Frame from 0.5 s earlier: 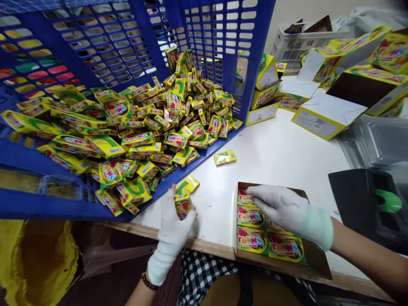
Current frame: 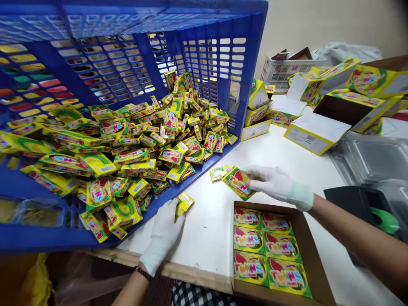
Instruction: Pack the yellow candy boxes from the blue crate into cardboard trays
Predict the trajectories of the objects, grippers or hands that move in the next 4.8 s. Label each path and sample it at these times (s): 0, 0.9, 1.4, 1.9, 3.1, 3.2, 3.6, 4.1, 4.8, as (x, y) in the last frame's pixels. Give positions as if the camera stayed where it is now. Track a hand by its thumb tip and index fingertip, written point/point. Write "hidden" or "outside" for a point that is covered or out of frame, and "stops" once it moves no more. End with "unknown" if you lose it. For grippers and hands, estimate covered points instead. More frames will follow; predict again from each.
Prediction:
yellow candy box: (237, 182) (238, 181) (257, 195) (247, 198) (244, 185) (245, 185) (240, 190) (239, 186) (258, 272)
yellow candy box: (184, 204) hidden hidden (231, 185) (242, 182) (243, 181) (237, 187) (238, 182) hidden
yellow candy box: (219, 173) (223, 162) (248, 186) (243, 177) (240, 179) (241, 179) (233, 184) (236, 181) hidden
yellow candy box: hidden hidden hidden hidden (200, 152) (200, 151) (232, 176) (235, 178) hidden
left hand: (185, 213)/(180, 200) (222, 168)/(224, 164) (244, 180)/(247, 183) (226, 176)/(225, 171) (198, 157)/(200, 154) (198, 154)/(199, 149) (233, 162)/(236, 165) (228, 169)/(226, 160) (229, 250)/(233, 226)
right hand: (247, 184)/(236, 179) (246, 183)/(242, 184) (256, 184)/(245, 176) (258, 201)/(254, 201) (248, 192)/(240, 177) (249, 191)/(241, 180) (241, 189)/(232, 179) (235, 193)/(230, 174) (250, 261)/(251, 264)

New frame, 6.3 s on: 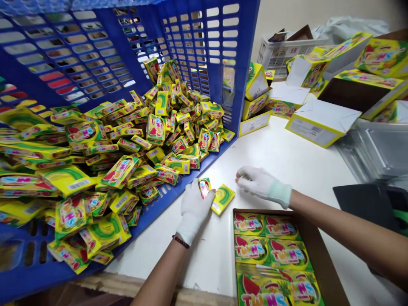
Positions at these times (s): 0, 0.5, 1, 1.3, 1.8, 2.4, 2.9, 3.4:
yellow candy box: (205, 188) (211, 184) (207, 175) (219, 187) (238, 188) (233, 184) (234, 179) (250, 171)
yellow candy box: (222, 199) (222, 199) (239, 173) (255, 165) (247, 166) (233, 177) (231, 174) (245, 170)
yellow candy box: hidden hidden hidden hidden hidden (175, 165) (186, 163) (220, 164)
left hand: (211, 189)/(199, 179) (215, 191)/(207, 184) (204, 176)/(201, 169) (215, 189)/(216, 182) (233, 189)/(238, 185) (227, 189)/(228, 174) (182, 169)/(186, 164) (226, 169)/(227, 168)
right hand: (237, 182)/(236, 179) (235, 200)/(232, 190) (232, 199)/(224, 186) (247, 180)/(237, 178) (247, 176)/(238, 164) (241, 194)/(233, 174) (237, 185)/(233, 177) (248, 166)/(238, 166)

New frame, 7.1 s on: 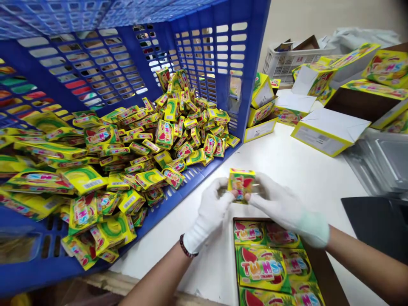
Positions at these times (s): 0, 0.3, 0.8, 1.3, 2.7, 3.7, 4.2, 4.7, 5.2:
yellow candy box: (241, 185) (243, 190) (249, 231) (251, 230) hidden hidden hidden hidden hidden
yellow candy box: (173, 177) (182, 166) (199, 182) (223, 203) (257, 232) (258, 228) (246, 228) stops
yellow candy box: hidden hidden hidden hidden hidden hidden hidden (259, 214) (264, 204)
left hand: (232, 187)/(233, 181) (184, 179)/(192, 174) unknown
right hand: (249, 197)/(246, 181) (249, 192)/(237, 184) (260, 230)/(254, 229) (262, 242)/(262, 242) (268, 228)/(264, 233) (273, 227)/(270, 218) (267, 237)/(258, 241) (266, 214)/(257, 193) (280, 204)/(269, 177)

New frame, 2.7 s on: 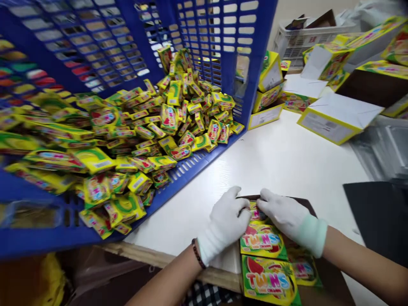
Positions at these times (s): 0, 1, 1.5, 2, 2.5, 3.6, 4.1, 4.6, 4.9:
yellow candy box: (255, 211) (257, 207) (245, 209) (245, 209) (245, 209) hidden hidden hidden hidden
yellow candy box: hidden hidden hidden (255, 189) (260, 180) hidden (246, 203) stops
left hand: (247, 212)/(252, 213) (240, 206)/(243, 191) (153, 171)/(158, 167) (259, 223)/(273, 215) (253, 186)/(246, 170) unknown
right hand: (266, 207)/(261, 212) (271, 205)/(269, 197) (265, 214)/(256, 218) (266, 190)/(257, 174) (279, 183)/(270, 159) unknown

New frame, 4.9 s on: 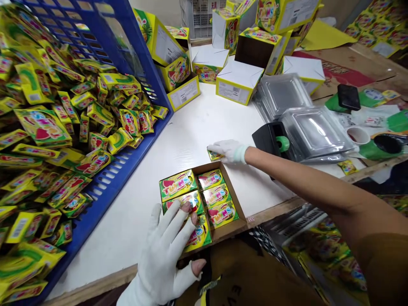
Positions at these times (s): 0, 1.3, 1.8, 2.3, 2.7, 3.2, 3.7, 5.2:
yellow candy box: (215, 154) (214, 220) (221, 218) stops
yellow candy box: hidden hidden outside (86, 197) (205, 201) (214, 200) (212, 204) (212, 204)
yellow candy box: hidden hidden hidden hidden (61, 268) (104, 259) (126, 213) (207, 184)
left hand: (200, 258)/(199, 218) (197, 259)/(200, 251) (35, 233)/(24, 223) (80, 210)/(73, 198) (149, 219)/(149, 205) (93, 265)/(104, 246) (127, 213)/(122, 202) (192, 198)/(193, 182)
right hand: (221, 157)/(209, 147) (227, 227)/(217, 224) (223, 220)/(213, 212) (172, 201)/(179, 202) (213, 198)/(204, 191) (216, 194)/(208, 188) (213, 202)/(208, 191) (214, 174)/(214, 174)

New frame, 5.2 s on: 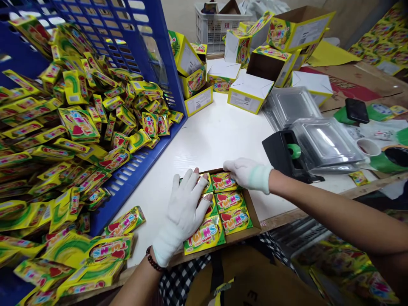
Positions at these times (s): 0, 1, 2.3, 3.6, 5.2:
yellow candy box: (125, 223) (125, 223) (125, 223) (174, 165) (195, 163)
yellow candy box: (110, 249) (110, 249) (110, 249) (137, 204) (183, 151)
left hand: (208, 197)/(208, 181) (208, 197)/(207, 180) (175, 209)/(177, 188) (139, 209)/(132, 208) (178, 153)/(174, 147)
right hand: (228, 175)/(227, 176) (225, 190)/(218, 181) (234, 215)/(224, 201) (170, 174)/(163, 172) (190, 164)/(181, 144)

